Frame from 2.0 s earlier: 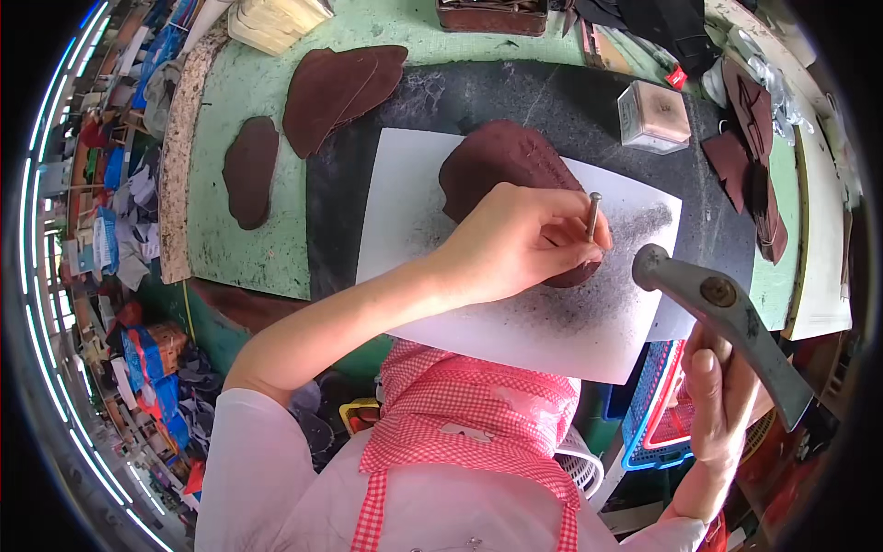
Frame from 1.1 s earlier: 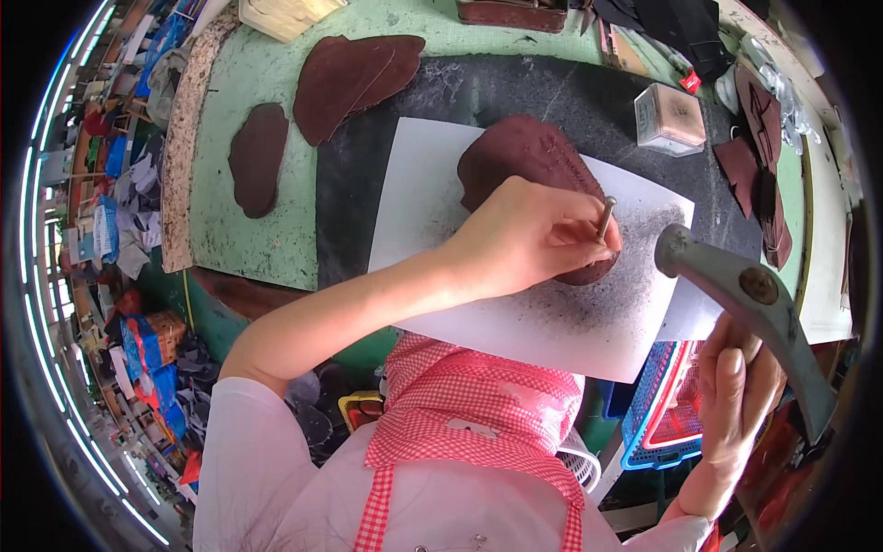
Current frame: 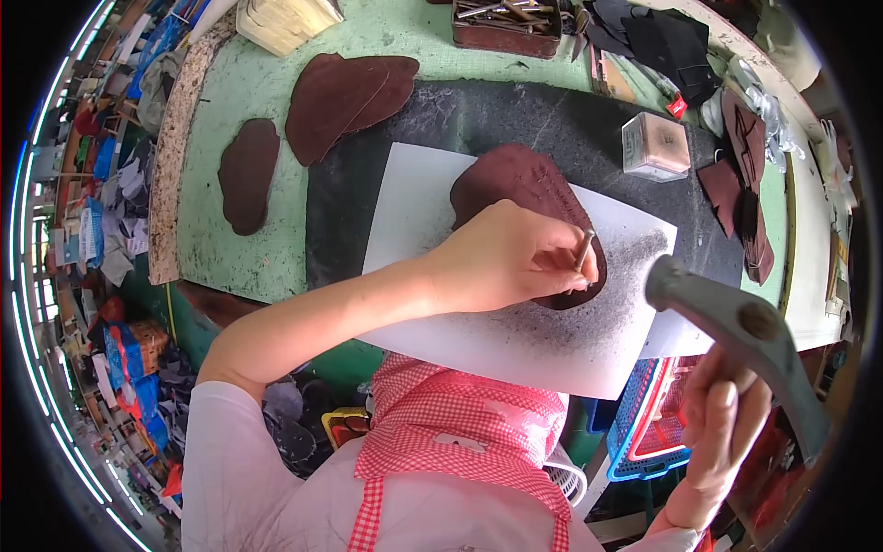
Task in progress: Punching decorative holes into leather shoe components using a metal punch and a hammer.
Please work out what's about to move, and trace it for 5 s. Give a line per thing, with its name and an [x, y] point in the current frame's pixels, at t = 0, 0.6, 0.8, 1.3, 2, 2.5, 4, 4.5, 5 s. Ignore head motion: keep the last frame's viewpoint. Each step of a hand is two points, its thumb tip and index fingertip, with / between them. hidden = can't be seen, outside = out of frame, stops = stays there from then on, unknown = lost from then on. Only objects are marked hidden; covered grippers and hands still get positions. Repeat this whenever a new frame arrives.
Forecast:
steel hammer with wooden handle: [751, 331] [682, 331] [759, 351] [753, 409] [679, 314] [645, 322] [733, 325] [741, 334] [748, 322]
thin metal hole punch: [584, 253] [584, 288] [580, 262] [595, 296] [571, 220] [694, 135] [597, 256] stops
left hand: [577, 283]/[581, 277] [562, 300]/[579, 283] [567, 290]/[576, 277] [573, 303]/[582, 292] [562, 259]/[565, 253] [681, 157]/[683, 147] [594, 287]/[600, 279] stops
right hand: [728, 377]/[710, 345] [666, 376]/[664, 355] [727, 387]/[714, 360] [678, 412]/[686, 395] [655, 345]/[658, 331] [630, 343]/[640, 336] [707, 393]/[738, 327] [712, 407]/[740, 345] [714, 395]/[752, 333]

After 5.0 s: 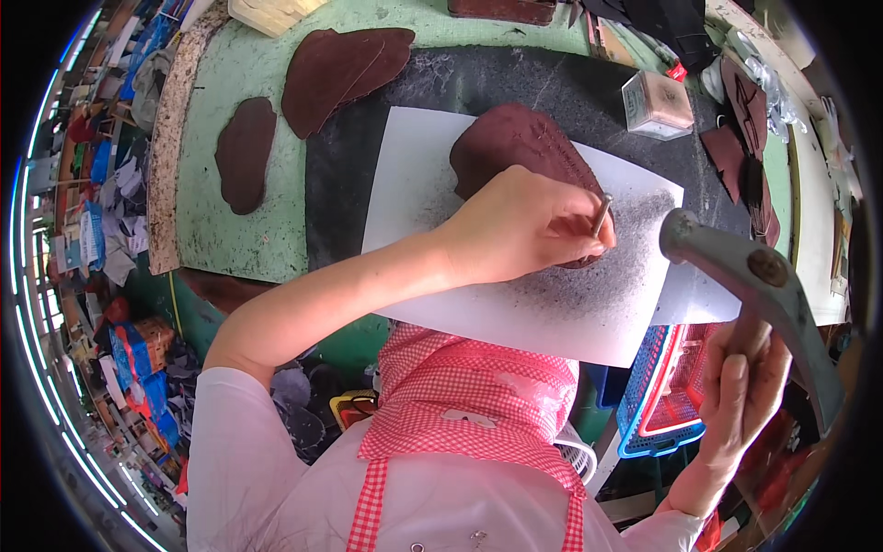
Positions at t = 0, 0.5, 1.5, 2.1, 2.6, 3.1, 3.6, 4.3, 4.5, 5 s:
steel hammer with wooden handle: [762, 280] [747, 293] [659, 294] [714, 258] [662, 262] [663, 267] [772, 264] [791, 295] [710, 274] [748, 295]
thin metal hole punch: [602, 217] [592, 222] [591, 212] [581, 191] [692, 83] [560, 179] [577, 179] [608, 231] [603, 243] [590, 198]
left hand: [597, 248]/[601, 236] [589, 245]/[593, 240] [583, 248]/[593, 235] [589, 225]/[593, 220] [690, 94]/[687, 86] [568, 203]/[577, 192] [576, 213]/[583, 206] [594, 252]/[601, 235] [587, 252]/[598, 234] [587, 229]/[593, 220]
right hand: [731, 357]/[766, 292] [718, 372]/[744, 300] [656, 333]/[660, 277] [701, 330]/[716, 268] [659, 311]/[655, 253] [647, 309]/[646, 282] [735, 329]/[758, 273] [764, 344]/[758, 305] [697, 338]/[706, 287] [734, 354]/[743, 301]

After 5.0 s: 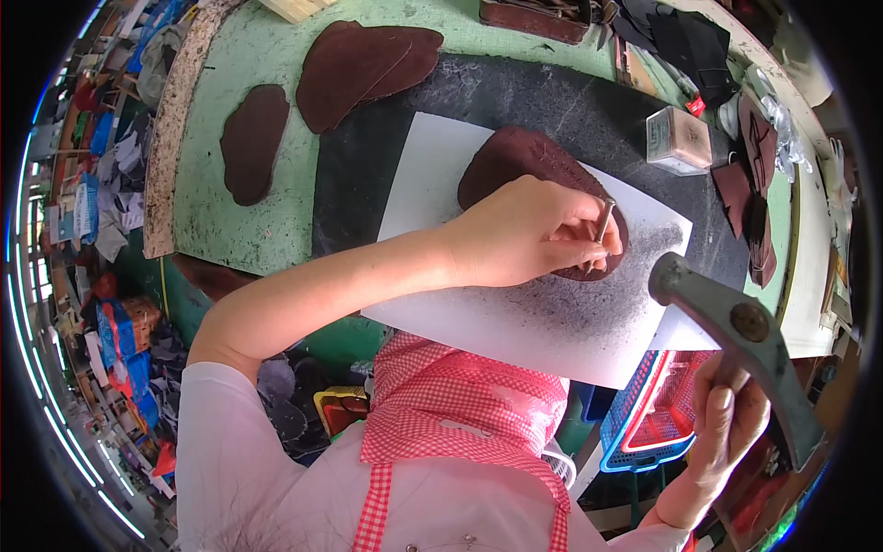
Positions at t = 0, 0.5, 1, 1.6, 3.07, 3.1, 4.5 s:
steel hammer with wooden handle: [742, 331] [698, 333] [696, 319] [776, 342] [787, 329] [790, 341] [654, 287]
thin metal hole punch: [603, 226] hidden hidden [592, 238] [564, 224] [568, 228] [620, 132]
left hand: [597, 257]/[603, 248] [586, 288]/[595, 269] [581, 280]/[590, 264] [568, 266]/[581, 256] [548, 257]/[557, 244] [548, 259]/[557, 246] [621, 167]/[624, 162]
right hand: [725, 385]/[736, 336] [665, 392]/[697, 323] [683, 372]/[689, 327] [728, 403]/[713, 372] [717, 378]/[714, 340] [724, 382]/[717, 348] [639, 328]/[641, 293]

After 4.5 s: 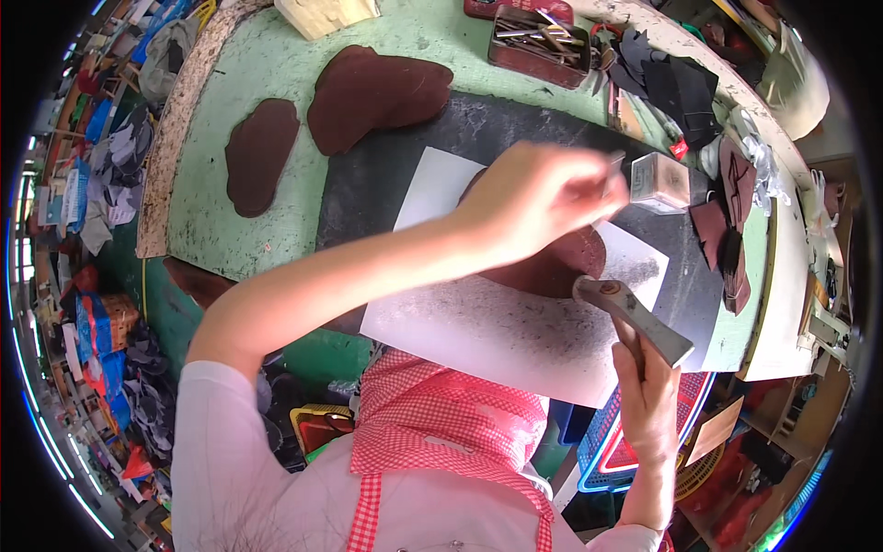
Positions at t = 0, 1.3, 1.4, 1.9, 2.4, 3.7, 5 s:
steel hammer with wooden handle: [633, 315] [698, 331] [691, 328] [786, 376] [777, 348] [758, 342] [648, 294]
thin metal hole punch: [611, 177] [576, 230] [576, 234] [598, 277] [576, 257] [569, 269] hidden
left hand: [610, 208]/[612, 204] [576, 262]/[584, 247] [571, 273]/[579, 260] [580, 290]/[582, 281] [567, 281]/[573, 272] [544, 284]/[552, 272] [514, 279]/[522, 267]
right hand: [619, 352]/[622, 320] [675, 368]/[681, 349] [670, 367]/[676, 348] [691, 453]/[684, 448] [742, 412]/[755, 336] [652, 407]/[646, 389] [620, 363]/[628, 333]

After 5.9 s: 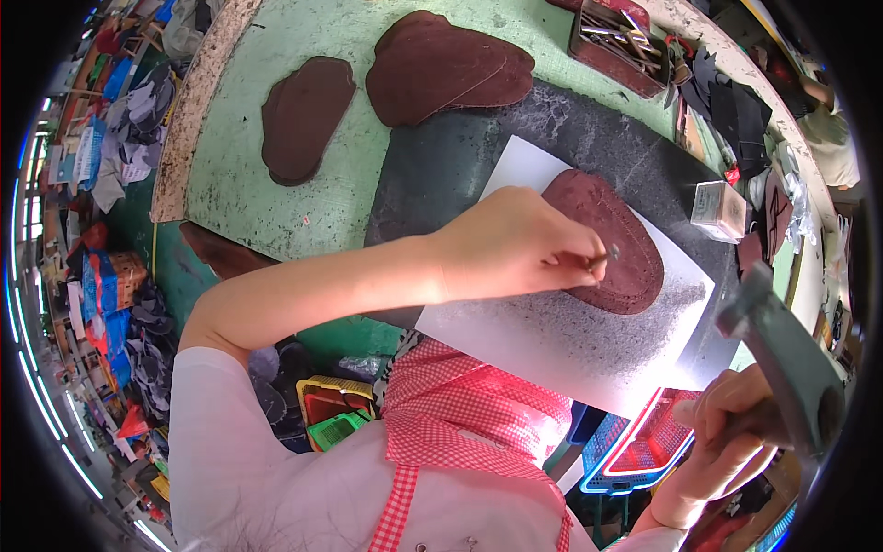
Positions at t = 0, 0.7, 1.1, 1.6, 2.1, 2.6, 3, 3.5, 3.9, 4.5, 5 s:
steel hammer with wooden handle: [797, 375] [794, 324] [799, 320] [751, 325] [662, 282] [662, 328] [663, 338] [667, 331] [706, 330] [762, 356] [768, 369]
thin metal hole punch: [602, 258] [593, 238] [592, 234] [587, 260] [676, 220] [742, 186] [677, 189] [613, 262] [608, 262] [604, 262] [598, 259]
left hand: [579, 282]/[585, 270] [568, 269]/[573, 256] [567, 260]/[571, 255] [550, 272]/[559, 261] [543, 266]/[552, 256] [731, 202]/[730, 195] [683, 220]/[680, 219] [593, 283]/[603, 271] [588, 289]/[595, 281] [586, 286]/[596, 279] [581, 287]/[589, 278]
right hand: [713, 427]/[709, 415] [712, 391]/[693, 406] [742, 409]/[705, 403] [693, 381]/[677, 358] [649, 355]/[660, 310] [650, 365]/[655, 325] [647, 367]/[649, 352] [650, 360]/[651, 351] [684, 376]/[693, 347] [729, 411]/[720, 366] [731, 419]/[708, 385]

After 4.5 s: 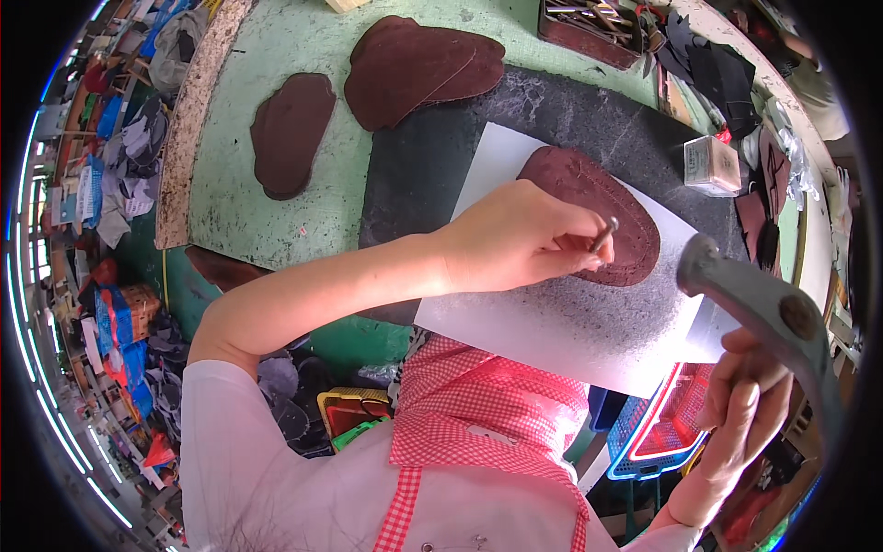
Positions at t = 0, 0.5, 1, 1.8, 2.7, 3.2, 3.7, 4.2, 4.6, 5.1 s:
steel hammer with wooden handle: [780, 320] [788, 334] [804, 344] [744, 330] [679, 287] [677, 271] [681, 272] [646, 257] [679, 282] [670, 295]
thin metal hole punch: [603, 237] [596, 234] [587, 226] [600, 268] hidden hidden [552, 217] [533, 222] [619, 215] [465, 91]
perforated brown leather shoe piece: [593, 210] [593, 210] [593, 210] [593, 210] [593, 210] [593, 210] [593, 210] [593, 210] [594, 233] [486, 136]
left hand: [587, 265]/[597, 256] [581, 265]/[589, 255] [579, 252]/[588, 246] [570, 275]/[577, 259] [543, 258]/[556, 249] [546, 266]/[553, 248] [528, 248]/[536, 238] [523, 241]/[532, 227] [593, 212]/[589, 185] [464, 145]/[442, 125]
right hand: [749, 384]/[737, 336] [751, 392]/[725, 358] [740, 436]/[723, 410] [704, 399]/[702, 357] [664, 366]/[684, 322] [659, 348]/[650, 319] [657, 342]/[653, 318] [650, 329]/[644, 296] [687, 310]/[699, 291] [685, 239]/[689, 210]

